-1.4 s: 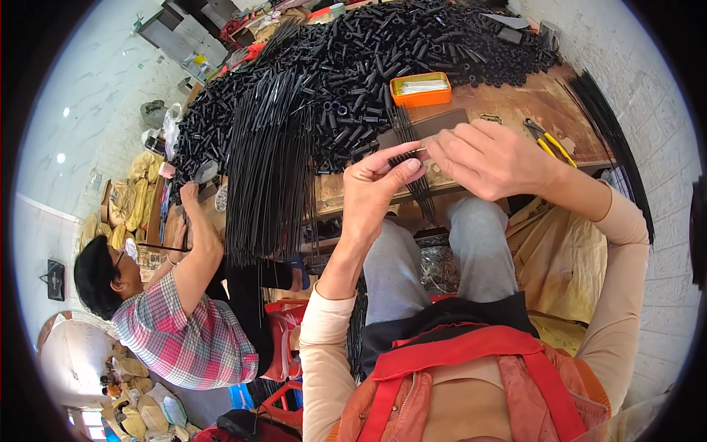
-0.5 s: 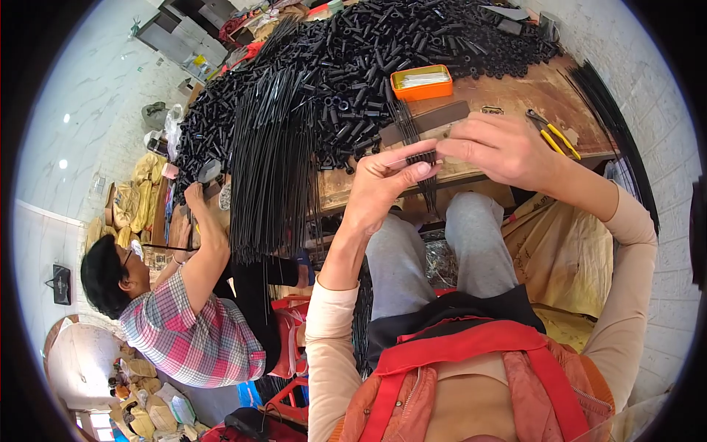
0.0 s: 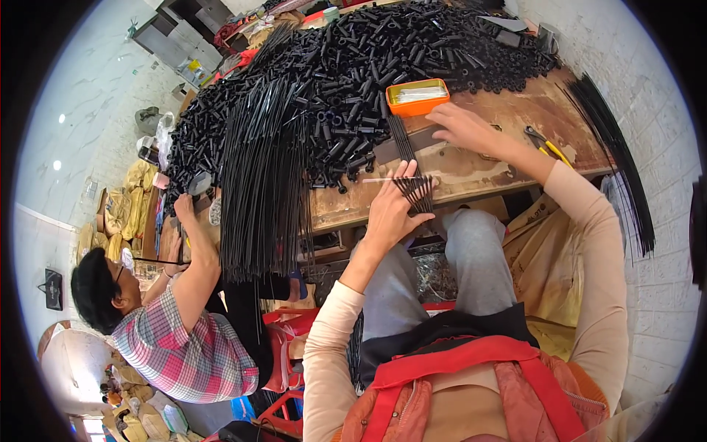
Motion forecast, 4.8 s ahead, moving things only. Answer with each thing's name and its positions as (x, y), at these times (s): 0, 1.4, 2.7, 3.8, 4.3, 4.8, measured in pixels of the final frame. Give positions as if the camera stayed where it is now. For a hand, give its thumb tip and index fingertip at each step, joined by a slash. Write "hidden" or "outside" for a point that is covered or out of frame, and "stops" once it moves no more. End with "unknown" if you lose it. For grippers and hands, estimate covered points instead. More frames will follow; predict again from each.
bundle of black umbrella ribs: (412, 177) (421, 169) (428, 187) stops
thin metal wire: (389, 179) (426, 184) (429, 249) (440, 250) (444, 242) (452, 245)
left hand: (429, 215)/(435, 180) (434, 216)/(439, 178) (438, 213)/(449, 177) stops
right hand: (435, 134)/(432, 120) (418, 143)/(425, 147) (432, 128)/(422, 122) (418, 104)/(410, 104) (414, 106)/(409, 111) (411, 102)/(407, 108)

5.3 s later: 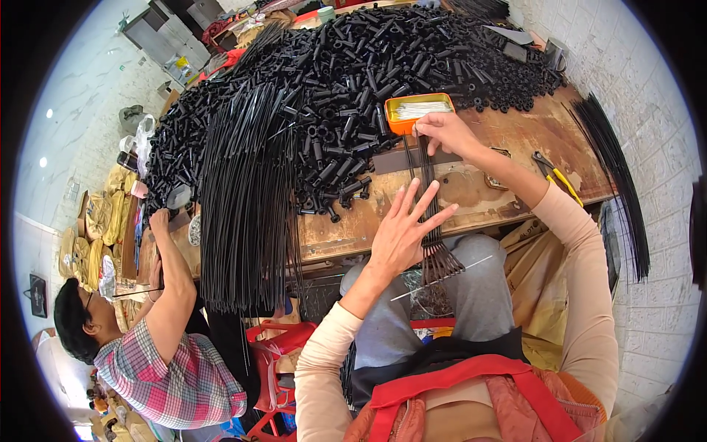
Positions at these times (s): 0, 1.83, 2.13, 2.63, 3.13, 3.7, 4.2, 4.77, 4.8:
bundle of black umbrella ribs: (431, 215) hidden (428, 210) (426, 207) (426, 202) (427, 202) stops
thin metal wire: (442, 278) hidden (433, 269) (437, 254) (437, 229) (436, 229) (435, 224) (444, 216) (443, 216)
right hand: (420, 128)/(418, 133) (440, 136)/(433, 131) (441, 136)/(436, 130) (438, 135)/(431, 131) (433, 132)/(428, 128) (439, 133)/(432, 130) (427, 133)/(424, 127) (436, 129)/(433, 124) (436, 127)/(432, 123)

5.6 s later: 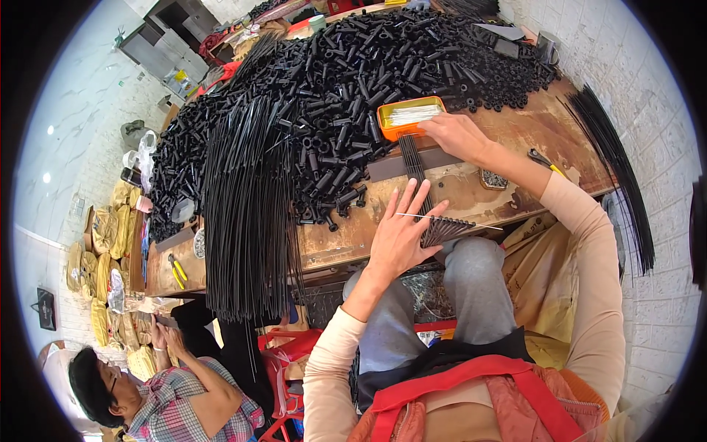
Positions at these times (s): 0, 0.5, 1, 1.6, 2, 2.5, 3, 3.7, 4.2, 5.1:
bundle of black umbrella ribs: (422, 201) (423, 202) (424, 202) (436, 256) (432, 270) (432, 269) hidden hidden (434, 270) (435, 225)
thin metal wire: (445, 220) hidden hidden (443, 366) (435, 389) (437, 390) hidden hidden (441, 386) hidden
right hand: (432, 133)/(429, 129) (432, 134)/(430, 133) (430, 135)/(428, 131) (422, 104)/(421, 104) (442, 151)/(428, 147) (446, 149)/(429, 143) (445, 149)/(428, 144) (443, 151)/(428, 144) (429, 149)/(422, 146) (442, 271)/(429, 263)

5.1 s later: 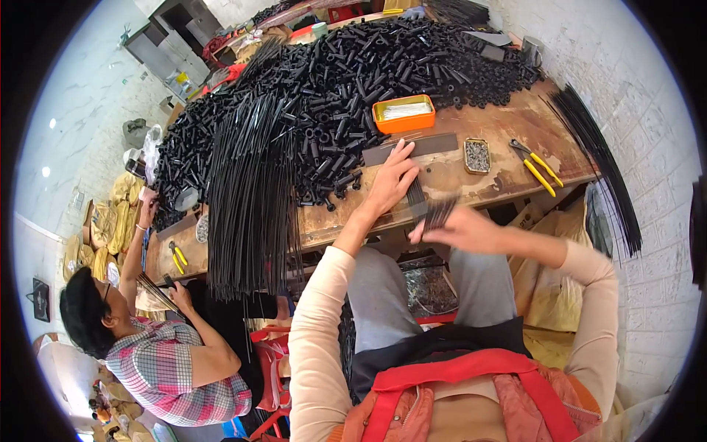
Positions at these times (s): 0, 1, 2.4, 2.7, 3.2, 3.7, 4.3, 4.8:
bundle of black umbrella ribs: (421, 204) (507, 225) (423, 264) (425, 264) (422, 276) (448, 364) stops
thin metal wire: hidden hidden (437, 328) (438, 327) (433, 338) (399, 289) (403, 292) (407, 292)
black plastic runner tube: hidden hidden hidden hidden (395, 185) (321, 255) (345, 289) (361, 306)
left hand: (415, 172)/(422, 164) (453, 244)/(464, 208) (334, 185)/(339, 167) (344, 171)/(341, 163) (407, 193)/(401, 191) (353, 250)/(361, 250) (343, 274)/(353, 270) (370, 294)/(376, 285)
right hand: (428, 241)/(415, 235) (497, 70)/(471, 115) (415, 276)/(417, 277) (415, 272)/(416, 273) (418, 274)/(412, 278) (411, 319)/(405, 317) (411, 324)/(409, 323) (413, 323)/(412, 322)

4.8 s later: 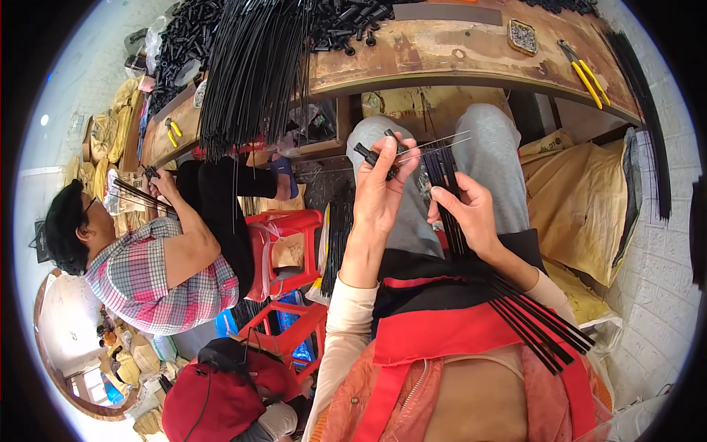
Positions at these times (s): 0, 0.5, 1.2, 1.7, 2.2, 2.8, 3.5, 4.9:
black plastic runner tube: (373, 159) (379, 165) (374, 163) (375, 164) (371, 163) (368, 169) (372, 175) (376, 176)
black plastic notched cap: (395, 141) (406, 146) (403, 144) (407, 145) (405, 145) (404, 152) (405, 150) (409, 153)
left hand: (387, 143)/(396, 137) (396, 148)/(406, 142) (398, 149)/(403, 139) (400, 150)/(405, 142) (400, 151)/(405, 142) (394, 159)/(403, 149) (405, 165)/(405, 147) (407, 168)/(409, 150)

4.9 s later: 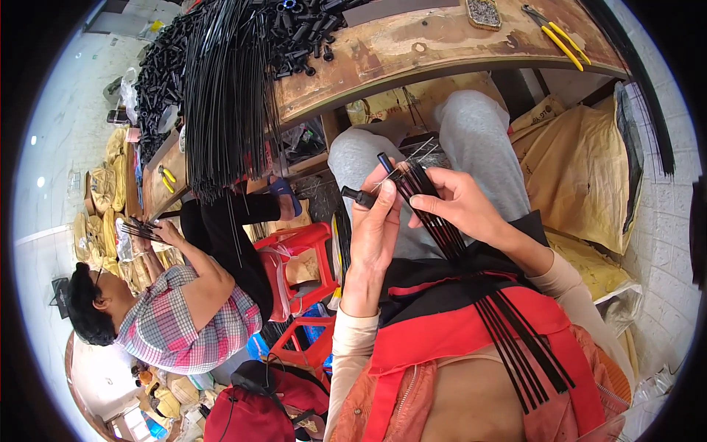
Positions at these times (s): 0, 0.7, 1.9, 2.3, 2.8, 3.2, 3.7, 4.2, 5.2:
bundle of black umbrella ribs: (468, 271) (464, 270) (459, 266) (456, 265) (456, 266) (453, 265) (455, 266) (457, 266) (461, 272)
black plastic runner tube: (359, 197) (370, 191) (384, 144) (383, 140) (380, 139) (377, 134) (377, 137) (375, 139) (381, 147)
left hand: (387, 183)/(388, 162) (390, 179)/(405, 169) (388, 148)/(404, 134) (374, 146)/(379, 130) (376, 143)/(375, 128) (383, 144)/(374, 126) (382, 147)/(381, 122) (376, 154)/(365, 133) (389, 176)/(376, 144)
right hand: (414, 198)/(411, 197) (417, 194)/(408, 190) (421, 194)/(406, 187) (418, 191)/(408, 190) (418, 190)/(404, 184) (417, 189)/(405, 183) (418, 185)/(405, 185) (417, 188)/(404, 186) (417, 189)/(398, 184)

